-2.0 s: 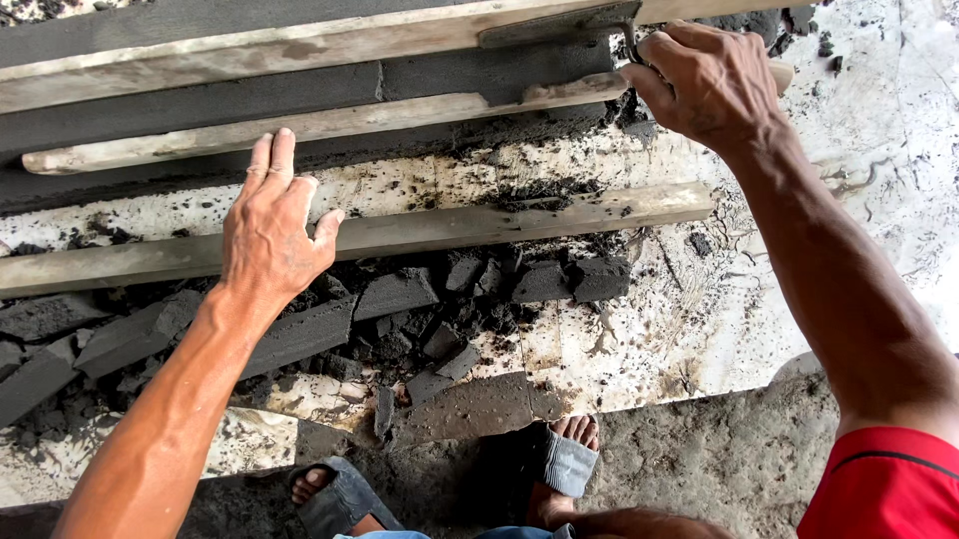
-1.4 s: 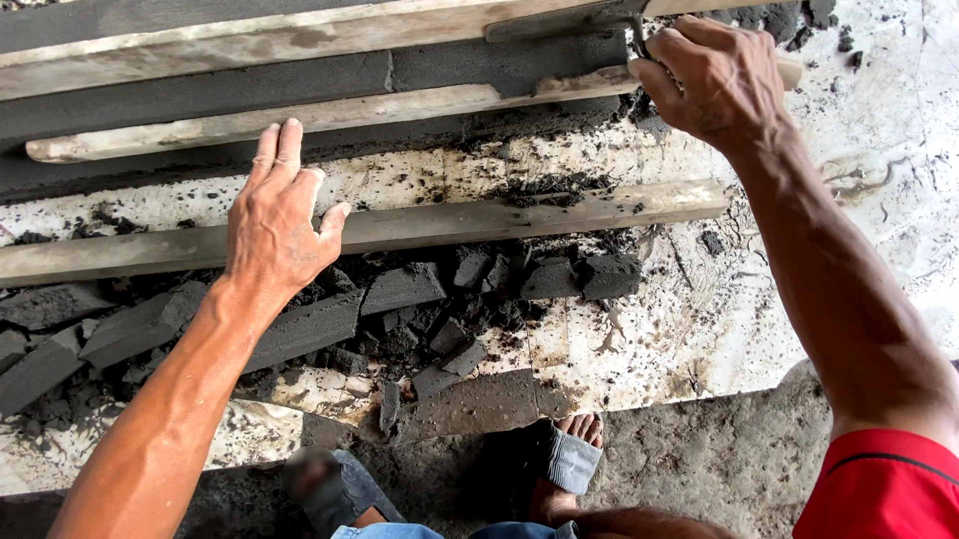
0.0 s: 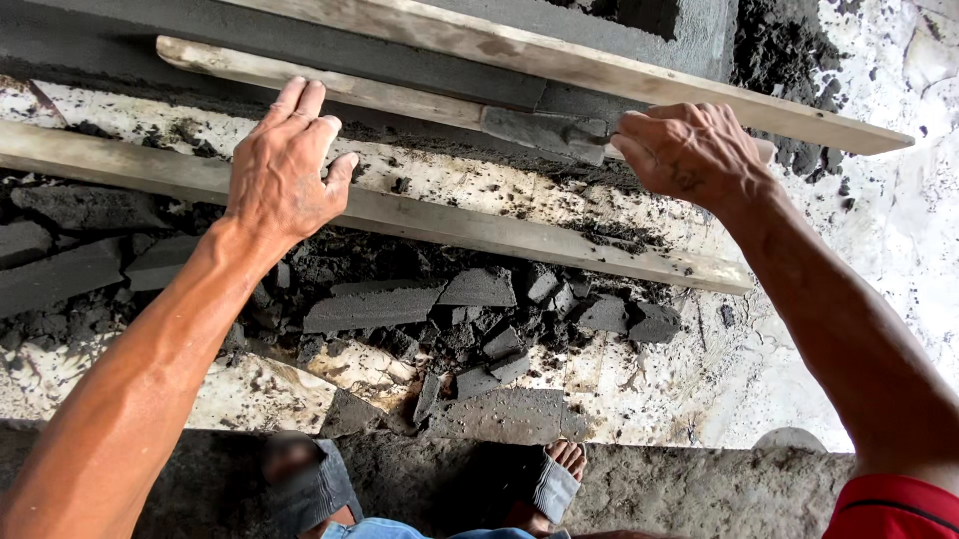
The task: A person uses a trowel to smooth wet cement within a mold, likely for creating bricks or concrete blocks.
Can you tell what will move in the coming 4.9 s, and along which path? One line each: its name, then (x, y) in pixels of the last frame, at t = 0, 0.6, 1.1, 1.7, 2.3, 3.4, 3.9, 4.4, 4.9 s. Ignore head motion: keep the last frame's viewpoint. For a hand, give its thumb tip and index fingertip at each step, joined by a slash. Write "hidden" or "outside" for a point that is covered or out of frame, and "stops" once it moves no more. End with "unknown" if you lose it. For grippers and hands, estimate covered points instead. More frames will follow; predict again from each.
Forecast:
metal trowel with wooden handle: (577, 139) (556, 113) (550, 117) (545, 166) (495, 122) (481, 97) (481, 104) (535, 126) (534, 108)
short wooden guide strip: (412, 103) (431, 108) (439, 112) (445, 110) (422, 107) (442, 106) (449, 116) (459, 116) (452, 110)
left hand: (344, 160)/(328, 145) (347, 164)/(331, 157) (346, 167)/(329, 162) (332, 164)/(327, 137) (312, 157)/(301, 131) (316, 156)/(301, 144) (309, 158)/(298, 144) (321, 161)/(305, 146) (325, 160)/(308, 133)
right hand: (621, 137)/(640, 150) (598, 111)/(625, 133) (590, 101)/(617, 123) (582, 171)/(598, 170) (534, 121)/(562, 138) (516, 86)/(536, 95) (515, 90)/(544, 110) (574, 117)/(601, 142) (567, 108)/(582, 93)

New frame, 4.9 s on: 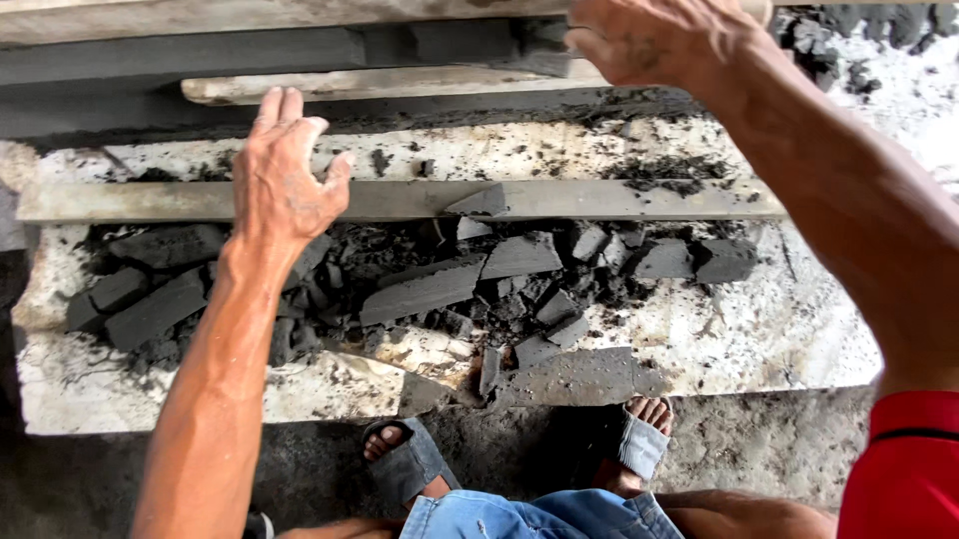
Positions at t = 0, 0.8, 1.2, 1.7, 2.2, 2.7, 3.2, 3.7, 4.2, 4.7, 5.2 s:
metal trowel with wooden handle: (542, 54) (503, 63) (549, 64) (540, 78) (531, 93) (521, 108) (429, 86) (396, 80) (377, 67) (385, 70) (463, 95)
short wooden guide strip: (457, 79) (458, 87) (455, 86) (460, 84) (465, 87) (447, 82) (416, 90) (417, 89) (415, 88) (422, 89) (430, 88)
left hand: (345, 162)/(325, 139) (334, 162)/(321, 146) (336, 164)/(323, 148) (336, 163)/(323, 142) (339, 166)/(322, 138) (295, 164)/(274, 138) (276, 156)/(258, 141) (279, 155)/(265, 148) (284, 155)/(270, 152) (280, 159)/(267, 158) (282, 163)/(270, 164)
right hand: (579, 43)/(593, 21) (535, 42)/(568, 53) (578, 54)/(599, 51) unknown

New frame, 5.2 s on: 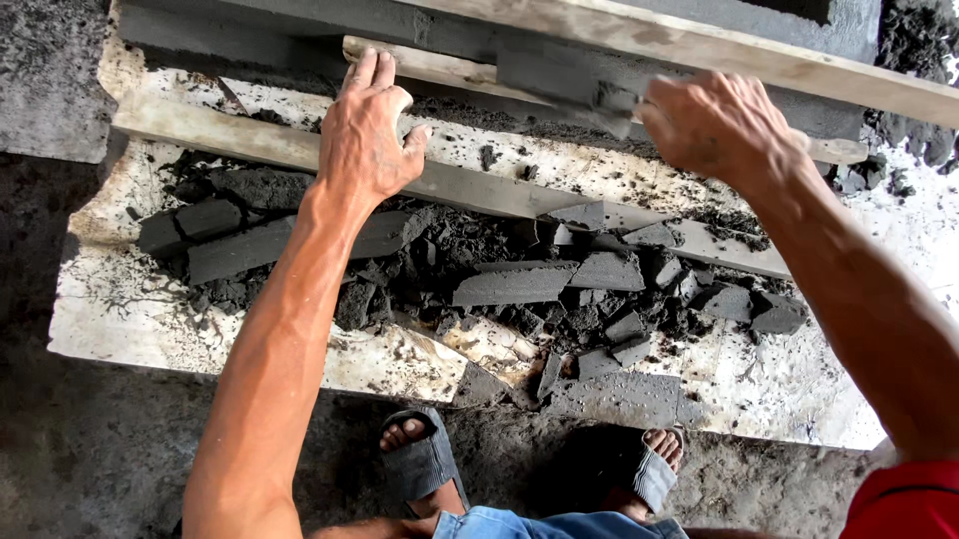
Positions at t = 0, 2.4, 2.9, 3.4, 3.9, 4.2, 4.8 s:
metal trowel with wooden handle: (608, 111) hidden (738, 138) (845, 201) outside (914, 132) (887, 114)
short wooden guide strip: (577, 97) (569, 113) (585, 112) (579, 122) (581, 104) (569, 102) (551, 98)
left hand: (415, 132)/(401, 131) (434, 135)/(410, 112) (433, 133)/(408, 113) (408, 138)/(377, 115) (361, 111)/(343, 89) (276, 61)/(255, 59) (299, 54)/(273, 54)

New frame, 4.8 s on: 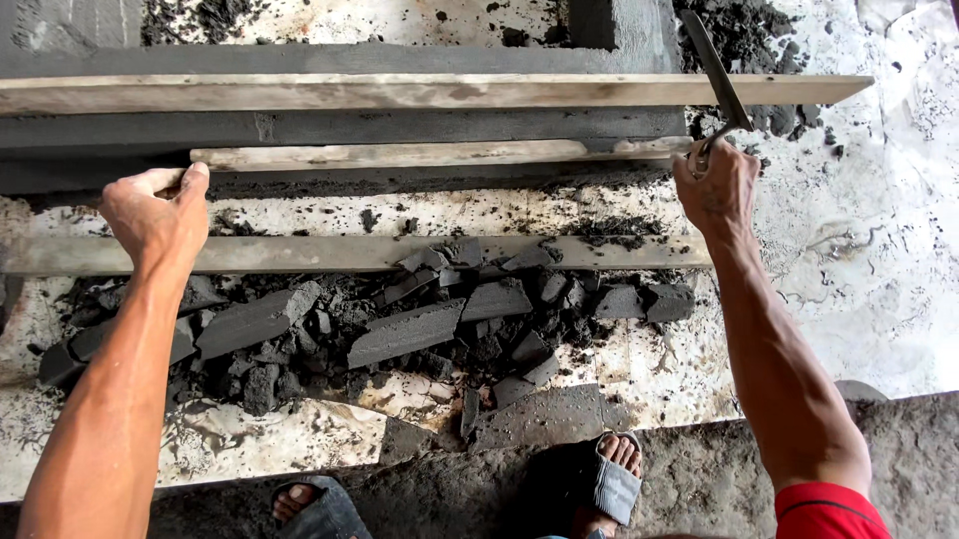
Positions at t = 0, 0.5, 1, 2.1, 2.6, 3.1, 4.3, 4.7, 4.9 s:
metal trowel with wooden handle: (730, 105) (709, 104) (566, 122) (480, 120) (402, 212) (404, 205) (332, 168) (311, 161) (301, 156)
short wooden guide strip: (442, 153) (427, 153) (285, 162) (190, 156) (175, 158) (193, 155) (158, 161) stops
left hand: (200, 167)/(179, 172) (200, 168)/(184, 168) (149, 183)/(124, 179) (165, 167)/(173, 180) (193, 152)/(208, 181) (200, 152)/(213, 169) (156, 161)/(168, 179) (164, 166)/(174, 170) (164, 167)/(173, 170)
right hand: (678, 154)/(692, 168) (649, 165)/(668, 178) (534, 192)/(561, 197) (450, 200)/(470, 196) (425, 255)/(446, 280) (420, 238)/(425, 265) (373, 166)/(389, 169) (349, 146)/(375, 156) (333, 140)/(360, 147)

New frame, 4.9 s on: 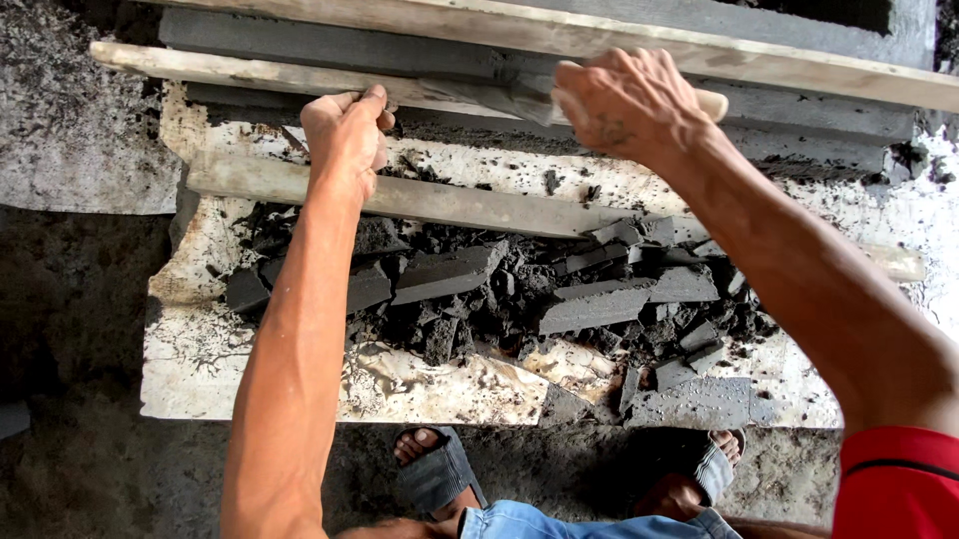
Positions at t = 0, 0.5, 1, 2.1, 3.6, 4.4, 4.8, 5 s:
metal trowel with wooden handle: (521, 102) (522, 100) (531, 89) (476, 92) (417, 104) stops
short wooden guide strip: (352, 85) (360, 89) (368, 91) (345, 87) (358, 96) (376, 100) (379, 97) (361, 100)
left hand: (379, 95)/(383, 98) (383, 97)/(382, 100) (387, 98)/(385, 104) (331, 96)/(332, 91) (253, 101)/(268, 95) (264, 99)/(272, 93) (261, 99)/(271, 96) (236, 100)/(249, 95)
right hand: (566, 89)/(590, 101) (555, 78)/(583, 83) (571, 84)/(595, 74) (504, 83)/(538, 94) (466, 102)/(496, 108) unknown

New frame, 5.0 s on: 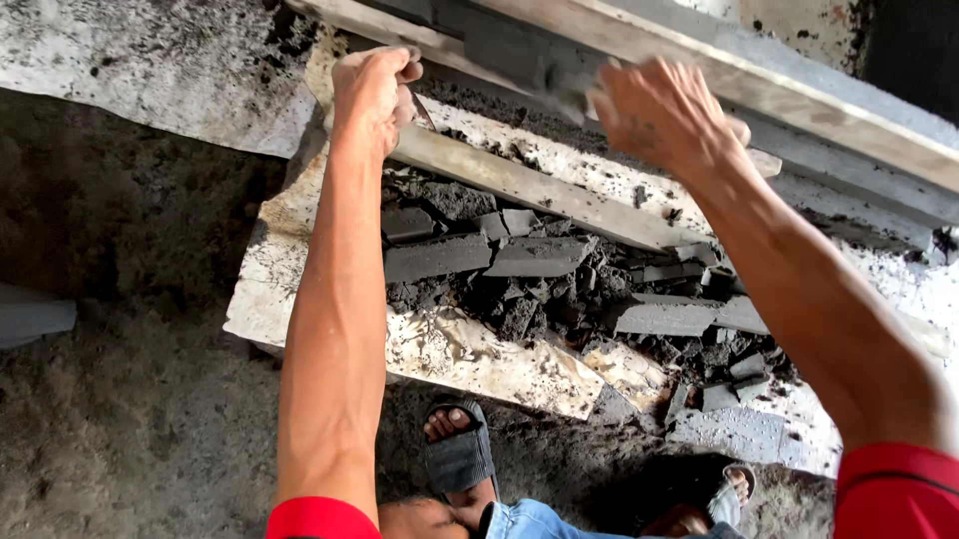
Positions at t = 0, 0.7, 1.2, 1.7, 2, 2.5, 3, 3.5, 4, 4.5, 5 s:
metal trowel with wooden handle: (560, 90) (418, 49) (438, 44) (469, 52) (492, 67) (472, 50) (563, 91) (573, 86) (620, 106) (650, 113) (562, 82)
short wooden guide strip: (509, 81) (542, 91) (545, 89) (538, 93) (519, 84) (524, 87) (536, 84) (541, 87) (532, 78) (533, 83) (538, 86)
left hand: (405, 55)/(414, 55) (362, 55)/(383, 65) (393, 53)/(410, 56) (388, 52)/(406, 58) (386, 44)/(407, 58) (373, 41)/(398, 61) (387, 40)/(403, 49) (391, 45)/(403, 50) (399, 38)/(410, 43) stops
right hand: (593, 92)/(618, 106) (453, 47)/(467, 50) (465, 37)/outside (504, 46)/(510, 19) (523, 57)/(541, 70) (497, 45)/(505, 25) (596, 89)/(610, 87) (609, 85)/(622, 81) (662, 105)/(675, 114) (685, 109)/(696, 114) (592, 76)/(601, 67)

